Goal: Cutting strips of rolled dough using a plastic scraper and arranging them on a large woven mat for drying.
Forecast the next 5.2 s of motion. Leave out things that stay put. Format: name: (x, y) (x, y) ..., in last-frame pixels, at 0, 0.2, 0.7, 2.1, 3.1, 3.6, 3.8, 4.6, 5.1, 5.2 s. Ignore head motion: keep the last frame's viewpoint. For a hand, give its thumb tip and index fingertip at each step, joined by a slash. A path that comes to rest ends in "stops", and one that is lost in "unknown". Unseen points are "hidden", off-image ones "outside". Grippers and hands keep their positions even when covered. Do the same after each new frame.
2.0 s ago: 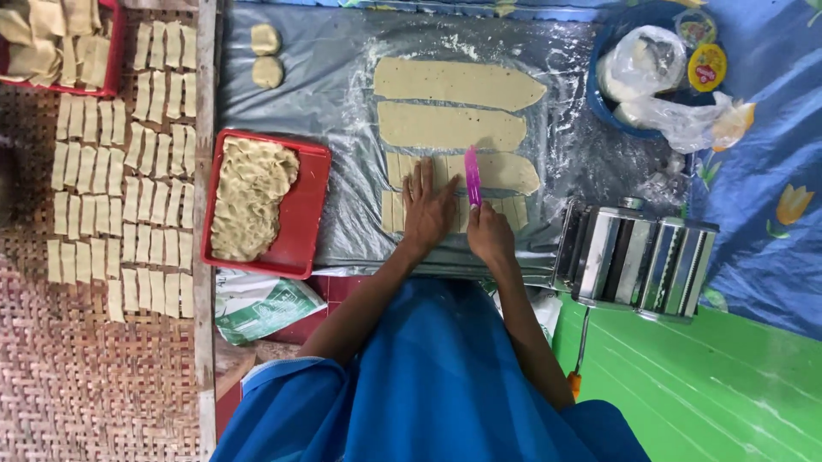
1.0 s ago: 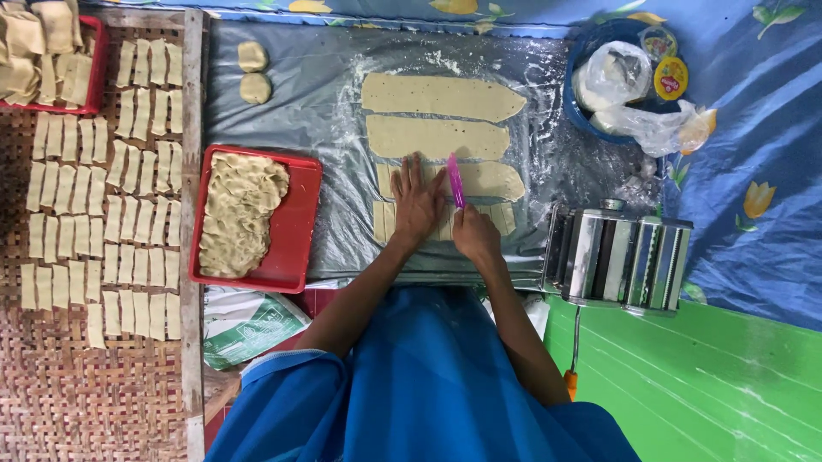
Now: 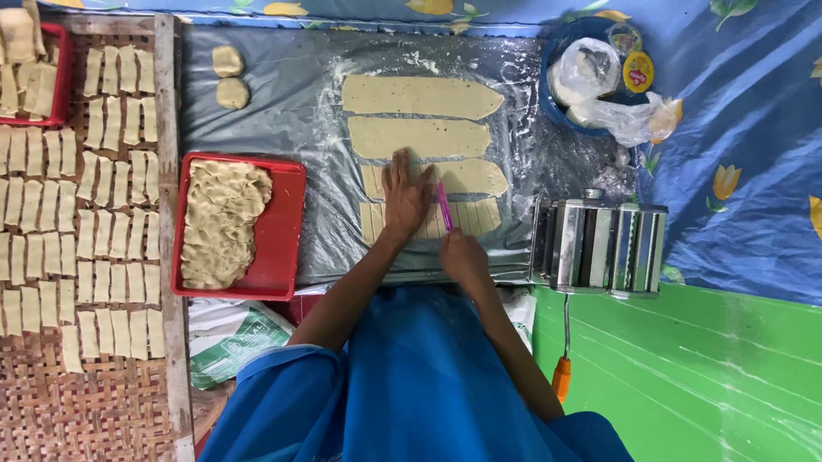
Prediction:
purple plastic scraper: (444, 207) (439, 190) (455, 179) (451, 173) (448, 181) (455, 208) (456, 211) (464, 178) stops
left hand: (429, 186)/(433, 169) (428, 184)/(432, 169) (436, 186)/(440, 171) (432, 188)/(435, 172) (439, 191)/(442, 170) (443, 192)/(445, 170) (442, 190)/(444, 171) (446, 197)/(452, 170) stops
right hand: (446, 233)/(451, 241) (442, 216)/(446, 225) (459, 206)/(461, 215) (455, 202)/(457, 211) (442, 217)/(448, 220) (453, 238)/(461, 242) (458, 239)/(463, 244) (467, 207)/(468, 214) stops

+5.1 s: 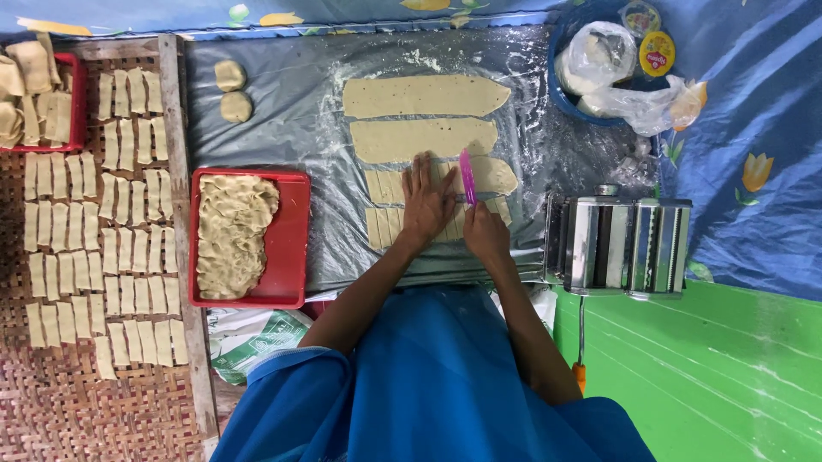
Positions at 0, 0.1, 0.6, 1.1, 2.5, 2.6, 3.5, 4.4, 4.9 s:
purple plastic scraper: (467, 178) (468, 179) (469, 200) (477, 207) (477, 179) (480, 186) (476, 185) (481, 200) (488, 182)
left hand: (453, 198)/(456, 170) (454, 197)/(457, 171) (456, 195)/(458, 172) (456, 195)/(458, 174) (464, 195)/(467, 168) (464, 195)/(468, 167) (470, 209)/(471, 185) (472, 213)/(467, 187) (472, 210)/(473, 178)
right hand: (469, 207)/(475, 214) (470, 208)/(475, 212) (472, 228)/(474, 237) (482, 234)/(483, 243) (480, 208)/(483, 217) (483, 213)/(486, 224) (481, 210)/(481, 222) (485, 223)/(488, 237) (488, 212)/(492, 219)

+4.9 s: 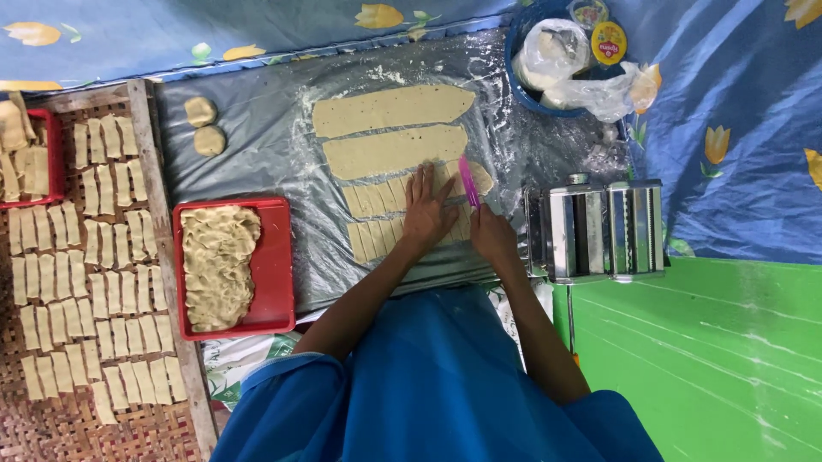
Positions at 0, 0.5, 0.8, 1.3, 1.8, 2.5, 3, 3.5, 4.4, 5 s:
purple plastic scraper: (469, 182) (466, 177) (469, 188) (475, 204) (468, 175) (488, 179) (481, 173) (477, 172) (489, 205) (486, 190)
left hand: (457, 211)/(454, 180) (464, 200)/(458, 172) (463, 199)/(459, 172) (461, 203)/(458, 176) (461, 209)/(458, 184) (467, 191)/(464, 162) (464, 185)/(461, 158) (469, 191)/(467, 165) (469, 194)/(466, 165) (465, 192)/(458, 165)
right hand: (472, 210)/(478, 218) (472, 202)/(478, 212) (474, 212)/(480, 223) (481, 227)/(482, 236) (474, 202)/(478, 212) (491, 206)/(491, 214) (484, 198)/(488, 207) (483, 197)/(488, 208) (494, 228)/(499, 243) (489, 217)/(493, 226)

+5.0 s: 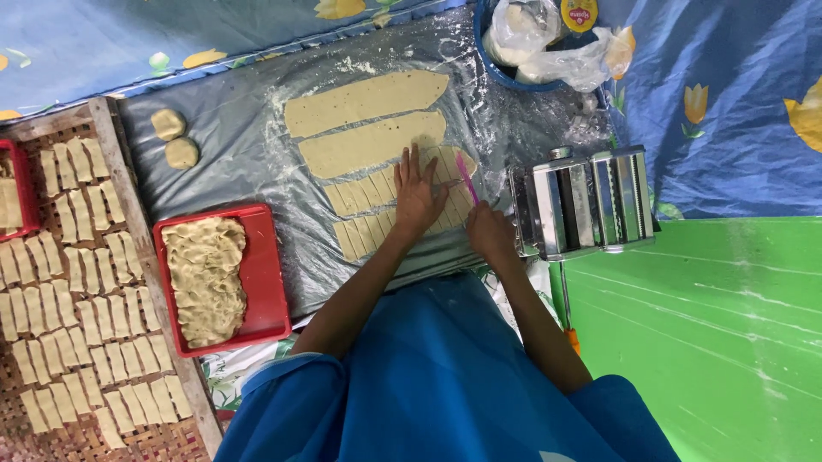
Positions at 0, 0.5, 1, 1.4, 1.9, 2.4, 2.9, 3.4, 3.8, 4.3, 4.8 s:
purple plastic scraper: (467, 181) (466, 174) (466, 178) (465, 183) (475, 173) (502, 187) (441, 215) (344, 276) (307, 300) (312, 309) (293, 250)
small dough scrap: (470, 163) (470, 163) (470, 163) (470, 163) (455, 153) (462, 154) (369, 168) (287, 293) (253, 299) (230, 287) (232, 285)
left hand: (446, 186)/(436, 159) (439, 187)/(434, 164) (443, 188)/(441, 167) (441, 188)/(442, 168) (443, 176)/(444, 156) (458, 158)/(460, 151) (365, 170)/(365, 161) (280, 290)/(276, 289) (253, 295)/(248, 292) (233, 289)/(224, 289) (232, 294)/(236, 293)
right hand: (473, 208)/(478, 217) (473, 200)/(477, 208) (473, 207)/(481, 217) (473, 211)/(482, 221) (483, 202)/(483, 211) (503, 224)/(495, 239) (451, 246)/(456, 257) (375, 284)/(369, 270) (346, 297)/(333, 284) (353, 312)/(346, 298) (316, 286)/(317, 283)

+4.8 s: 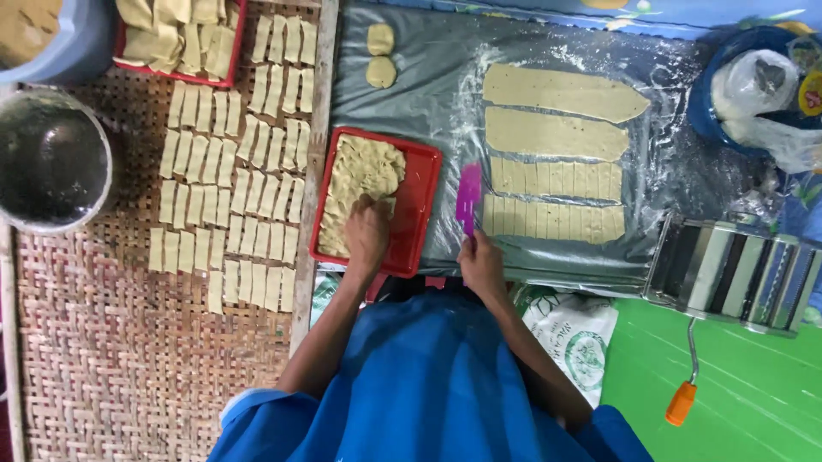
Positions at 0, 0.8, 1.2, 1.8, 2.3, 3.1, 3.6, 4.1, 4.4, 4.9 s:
small dough scrap: (388, 204) (404, 194) stops
cut dough strip: (488, 214) (488, 214) (488, 214) (488, 214) (488, 214) (505, 219) (461, 227) (363, 291) (334, 296) (321, 292)
cut dough strip: (498, 216) (498, 216) (498, 216) (498, 216) (498, 216) (512, 220) (463, 228) (360, 293) (325, 301) (314, 300)
left hand: (386, 212)/(387, 213) (408, 227)/(400, 215) (479, 207)/(479, 198) (480, 168)/(476, 149) (506, 190)/(503, 184) (506, 206)/(505, 201) (455, 216)/(457, 206) (351, 286)/(365, 291) (320, 318)/(321, 310) (317, 312)/(315, 314)
right hand: (461, 241)/(460, 239) (457, 238)/(461, 218) (506, 218)/(502, 204) (531, 211)/(521, 201) (550, 208)/(546, 200) (514, 201)/(516, 197) (510, 218)/(509, 212) (352, 289)/(344, 280) (322, 295)/(314, 287) (314, 289)/(305, 288)

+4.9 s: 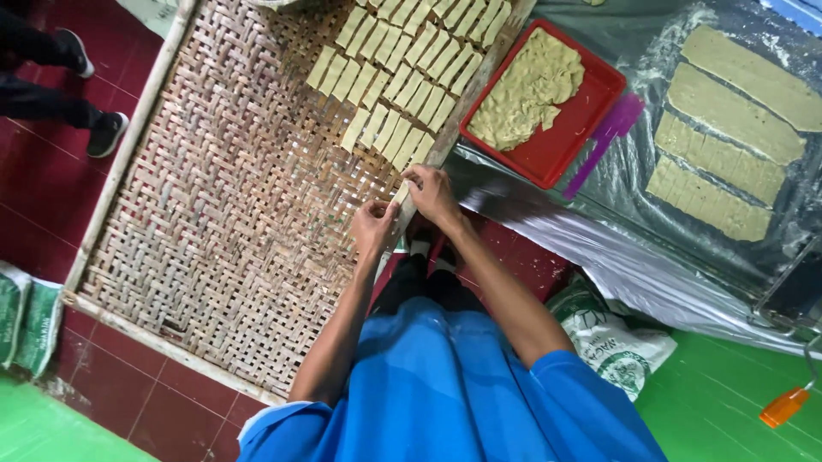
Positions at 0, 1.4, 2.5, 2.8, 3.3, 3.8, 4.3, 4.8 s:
left hand: (400, 205)/(395, 207) (380, 211)/(377, 205) (378, 196)/(352, 169) (385, 197)/(369, 177) (385, 196)/(372, 181) (383, 196)/(384, 188) (424, 187)/(422, 179) (597, 234)/(596, 234)
right hand: (407, 181)/(401, 175) (400, 178)/(400, 168) (402, 183)/(396, 173) (398, 170)/(396, 167) (403, 169)/(402, 165) (446, 174)/(444, 170) (575, 247)/(565, 243) (658, 223)/(661, 212)

